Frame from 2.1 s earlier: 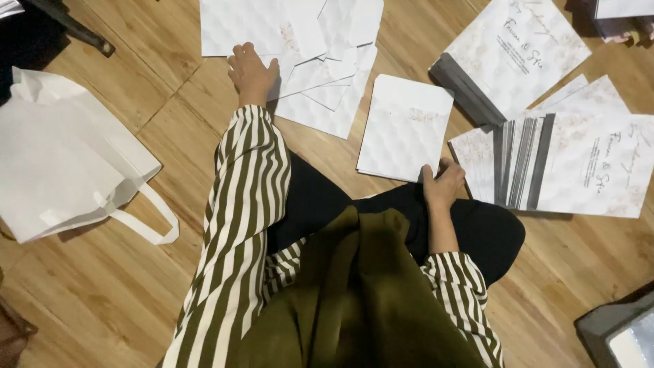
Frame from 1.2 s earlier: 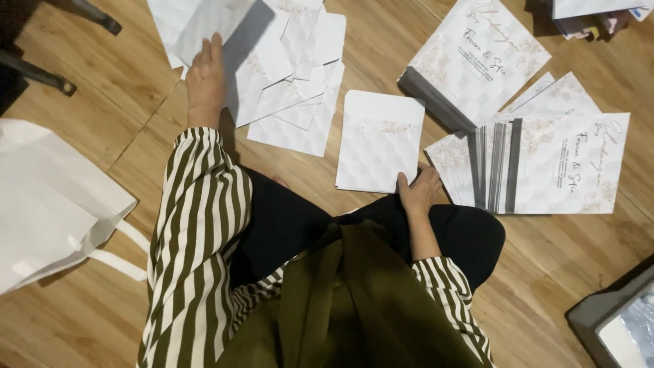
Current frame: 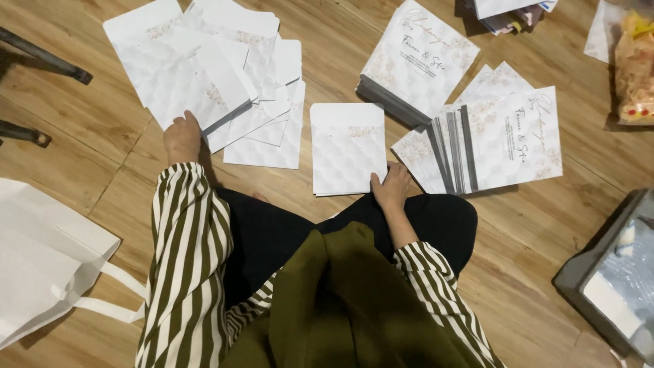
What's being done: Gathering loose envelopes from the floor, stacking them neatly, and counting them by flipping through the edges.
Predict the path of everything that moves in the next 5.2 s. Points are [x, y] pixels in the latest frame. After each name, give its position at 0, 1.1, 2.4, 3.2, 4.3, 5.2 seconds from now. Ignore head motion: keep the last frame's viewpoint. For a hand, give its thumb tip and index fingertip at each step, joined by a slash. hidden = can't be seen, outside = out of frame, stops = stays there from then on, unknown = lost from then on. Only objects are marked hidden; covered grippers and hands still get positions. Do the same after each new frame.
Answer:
bunch of white floral envelopes: [201, 90] [214, 76] [338, 190] [351, 151] hidden hidden
left hand: [193, 126]/[189, 107] [231, 131]/[214, 101] [304, 198]/[296, 182] [316, 156]/[304, 152] [333, 172]/[311, 141] [344, 175]/[314, 139]
right hand: [374, 175]/[388, 165] [342, 182]/[350, 161] [362, 198]/[363, 193] [375, 160]/[387, 158] [369, 170]/[389, 148] [365, 174]/[405, 145]

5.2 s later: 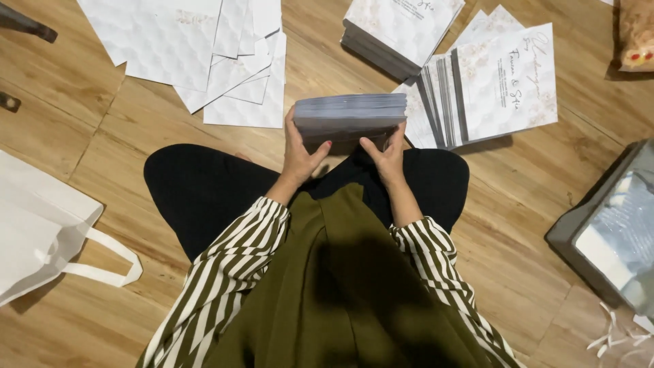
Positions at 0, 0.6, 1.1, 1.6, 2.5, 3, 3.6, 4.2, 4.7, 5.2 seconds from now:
stack of white envelopes: [349, 118] [358, 131] [349, 128] [351, 121] [343, 124] stops
white floral envelope: hidden hidden hidden hidden hidden hidden hidden [124, 13] [108, 38] [146, 73]
white floral envelope: hidden hidden hidden hidden [182, 48] [183, 52] [204, 37] [251, 48] stops
left hand: [331, 145]/[297, 105] [333, 154]/[309, 125] [325, 149]/[297, 116] [325, 146]/[299, 113] [186, 81]/[150, 64] [170, 77]/[128, 60] [168, 53]/[150, 44] [211, 36]/[172, 14] [212, 48]/[188, 31] [206, 65]/[193, 53]
right hand: [355, 143]/[398, 110] [363, 150]/[398, 121] [358, 148]/[378, 127] [364, 142]/[380, 122] [363, 149]/[381, 129] [366, 143]/[385, 124] stops

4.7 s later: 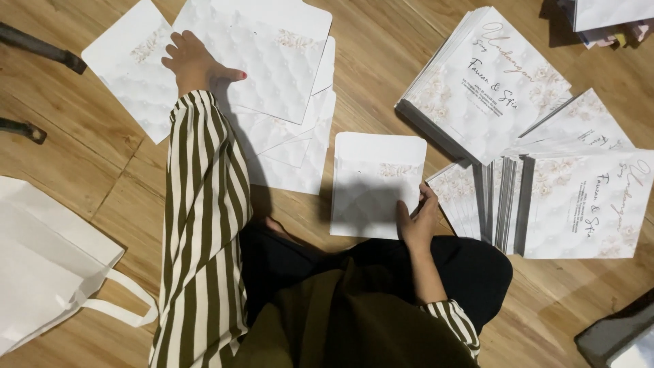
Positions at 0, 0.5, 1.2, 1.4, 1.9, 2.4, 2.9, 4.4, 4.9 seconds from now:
white floral envelope: [138, 70] [174, 108] [126, 106] [311, 140] [391, 167] [377, 167] hidden hidden hidden
white floral envelope: [278, 61] [278, 61] [278, 61] [278, 61] [278, 61] [275, 70] [379, 115] hidden hidden
left hand: [246, 83]/[223, 64] [239, 103]/[226, 90] [110, 139]/[64, 121] [280, 179]/[248, 150] [287, 143]/[261, 136] [266, 138]/[238, 133] [318, 174]/[318, 165] [362, 211]/[337, 175] [369, 227]/[331, 171]
right hand: [400, 202]/[421, 187] [399, 200]/[421, 184] [419, 210]/[437, 196] [433, 218]/[415, 201] [404, 202]/[432, 185] [391, 206]/[418, 181] [428, 196]/[426, 179] [400, 207]/[443, 181] [401, 220]/[451, 187]

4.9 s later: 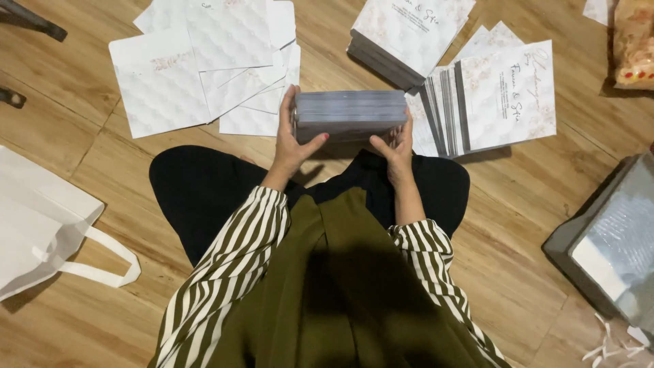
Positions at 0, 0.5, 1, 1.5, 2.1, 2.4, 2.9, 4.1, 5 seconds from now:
white floral envelope: [160, 84] [160, 84] [160, 84] [160, 84] [150, 79] [161, 80] outside [359, 119] [337, 114]
left hand: [331, 137]/[291, 87] [328, 142]/[307, 96] [312, 142]/[309, 121] [288, 116]/[270, 98] [139, 93]/[112, 92] [151, 103]/[133, 105] outside [321, 126]/[317, 111] [314, 144]/[296, 127]
right hand: [363, 139]/[404, 104] [365, 147]/[394, 113] [376, 143]/[379, 131] [373, 146]/[382, 136] [370, 146]/[383, 135] [367, 142]/[380, 132] [366, 138]/[377, 131] [377, 124]/[385, 121] [362, 137]/[378, 125]

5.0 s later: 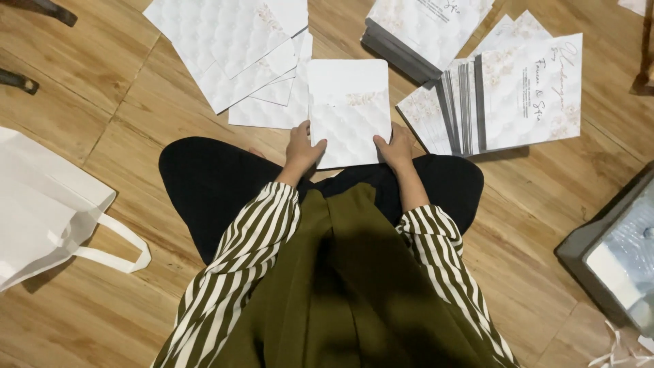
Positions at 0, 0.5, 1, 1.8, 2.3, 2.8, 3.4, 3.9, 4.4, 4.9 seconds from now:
bunch of white floral envelopes: hidden [232, 36] [237, 18] [220, 18] [220, 15] outside [289, 22] [359, 130] [367, 105] [349, 105]
left hand: [324, 141]/[306, 123] [261, 66]/[245, 41] [228, 33]/outside [192, 13]/outside [193, 23]/[162, 1] outside [258, 68]/[246, 46] [343, 133]/[322, 95] [333, 110]/[331, 102] [321, 131]/[306, 109]
right hand: [373, 135]/[390, 123] [376, 139]/[392, 126] [369, 134]/[387, 120] [372, 131]/[388, 118] [372, 132]/[391, 121] [376, 134]/[394, 122] [385, 114]/[395, 94] [373, 135]/[393, 105] [388, 135]/[395, 113] [375, 135]/[393, 113]

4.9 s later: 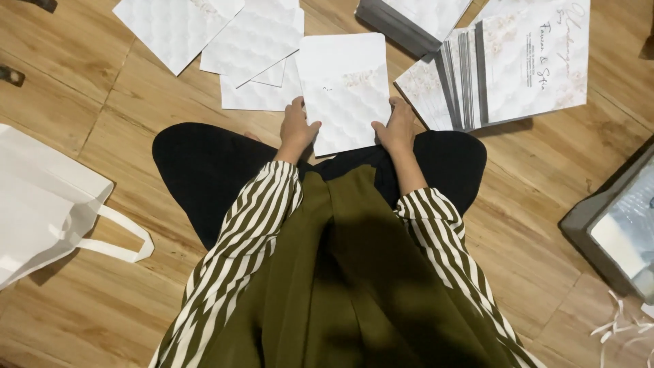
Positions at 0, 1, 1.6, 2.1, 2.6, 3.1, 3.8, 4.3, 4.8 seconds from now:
bunch of white floral envelopes: [176, 26] outside outside outside outside [265, 27] outside [378, 96] [346, 90]
left hand: [317, 123]/[300, 100] [183, 34]/outside outside outside outside [263, 52]/[225, 55] [261, 37]/[233, 11] [341, 127]/[315, 94] [274, 60]/[251, 37]
right hand: [373, 124]/[392, 101] [374, 121]/[393, 105] [371, 116]/[393, 104] [376, 117]/[394, 104] [378, 119]/[396, 104] [378, 118]/[399, 105] [386, 111]/[429, 82] [387, 114]/[408, 91] [383, 108]/[407, 84]

